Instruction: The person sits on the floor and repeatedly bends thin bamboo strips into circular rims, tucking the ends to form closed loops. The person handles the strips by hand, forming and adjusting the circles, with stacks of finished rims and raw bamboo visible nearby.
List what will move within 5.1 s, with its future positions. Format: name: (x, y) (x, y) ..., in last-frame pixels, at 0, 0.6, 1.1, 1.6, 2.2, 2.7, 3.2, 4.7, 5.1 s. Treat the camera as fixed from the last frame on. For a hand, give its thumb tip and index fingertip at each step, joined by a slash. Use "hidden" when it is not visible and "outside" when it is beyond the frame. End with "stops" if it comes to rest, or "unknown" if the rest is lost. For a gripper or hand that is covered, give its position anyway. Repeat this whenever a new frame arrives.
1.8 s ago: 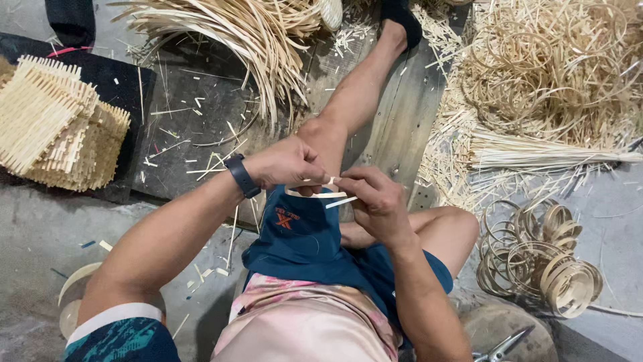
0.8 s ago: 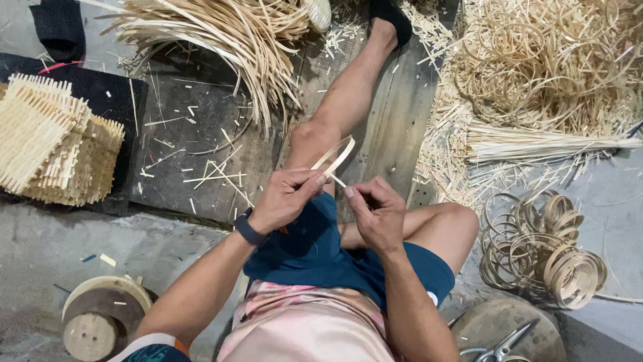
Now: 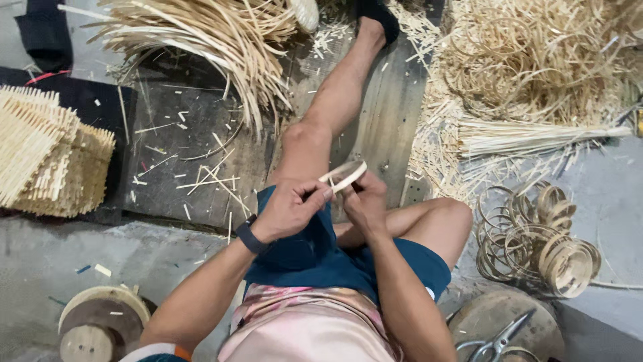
flat bamboo rim strip: (344, 177) (338, 157) (400, 224) (368, 169) (360, 161) (391, 179) (358, 160) (336, 194) (339, 210)
thin bamboo tying strip: (333, 184) (344, 145) (340, 182) (336, 214) (308, 148) hidden hidden (324, 151) (309, 169)
left hand: (328, 193)/(332, 201) (342, 187)/(344, 186) (374, 223)/(373, 234) (353, 180)/(356, 186) (350, 187)/(355, 182) (364, 197)/(364, 206) (358, 192)/(367, 187) (336, 179)/(339, 177) (341, 176)/(337, 187)
right hand: (340, 180)/(339, 180) (352, 188)/(353, 183) (362, 188)/(357, 196) (353, 212)/(349, 205) (359, 195)/(354, 187) (394, 181)/(388, 185) (366, 198)/(367, 189) (355, 178)/(356, 173) (352, 185)/(351, 181)

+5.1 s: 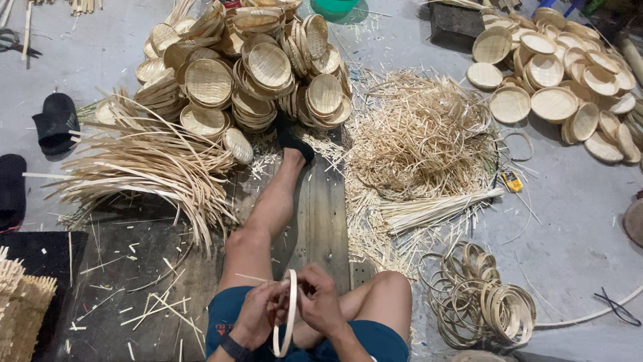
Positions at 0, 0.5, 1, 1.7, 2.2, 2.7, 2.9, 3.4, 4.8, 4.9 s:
flat bamboo rim strip: (286, 313) (259, 260) (273, 265) (271, 242) (272, 234) (299, 334) (306, 342) (315, 323) (317, 297) (317, 297)
thin bamboo tying strip: (255, 279) (242, 273) (261, 317) (309, 273) (298, 265) (288, 323) (289, 324) hidden hidden hidden
left hand: (284, 282)/(283, 293) (246, 259)/(237, 258) (250, 281)/(253, 271) (272, 286)/(279, 276) (267, 267)/(263, 259) (292, 278)/(298, 302) (303, 270)/(295, 307) (301, 265)/(304, 287) (313, 252)/(302, 269) (309, 255)/(300, 272)
right hand: (293, 284)/(292, 280) (307, 263)/(300, 258) (257, 313)/(264, 322) (329, 274)/(328, 297) (313, 299)/(309, 299) (299, 312)/(303, 303) (301, 310)/(307, 303) (317, 282)/(321, 279) (338, 257)/(338, 277) (338, 259)/(331, 278)

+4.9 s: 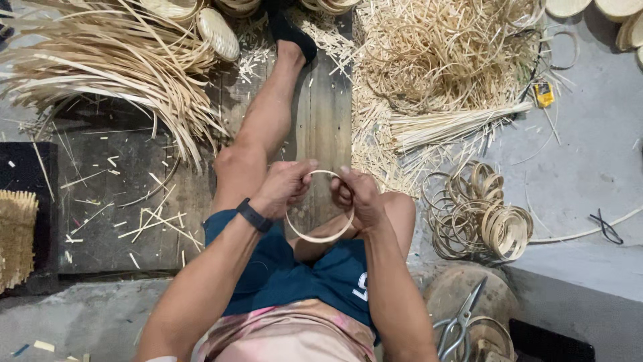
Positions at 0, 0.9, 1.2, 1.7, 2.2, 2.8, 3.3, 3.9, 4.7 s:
flat bamboo rim strip: hidden (141, 109) (162, 126) (265, 173) (277, 210) (254, 208) (257, 206) (268, 212) hidden
thin bamboo tying strip: hidden hidden hidden hidden (374, 203) (289, 230) (271, 241) (274, 229) hidden
left hand: (312, 162)/(302, 181) (165, 118)/(148, 116) (212, 144)/(208, 148) (179, 185)/(155, 175) (119, 210)/(163, 204) (234, 204)/(237, 206) (262, 200)/(250, 209) (194, 181)/(216, 176) (210, 177)/(199, 176)
right hand: (345, 168)/(336, 187) (354, 205)/(350, 206) (328, 200)/(329, 188) (352, 188)/(345, 183) (347, 183)/(363, 175) (280, 205)/(266, 199) (281, 212)/(268, 203) (276, 216)/(274, 208) (417, 206)/(413, 208)

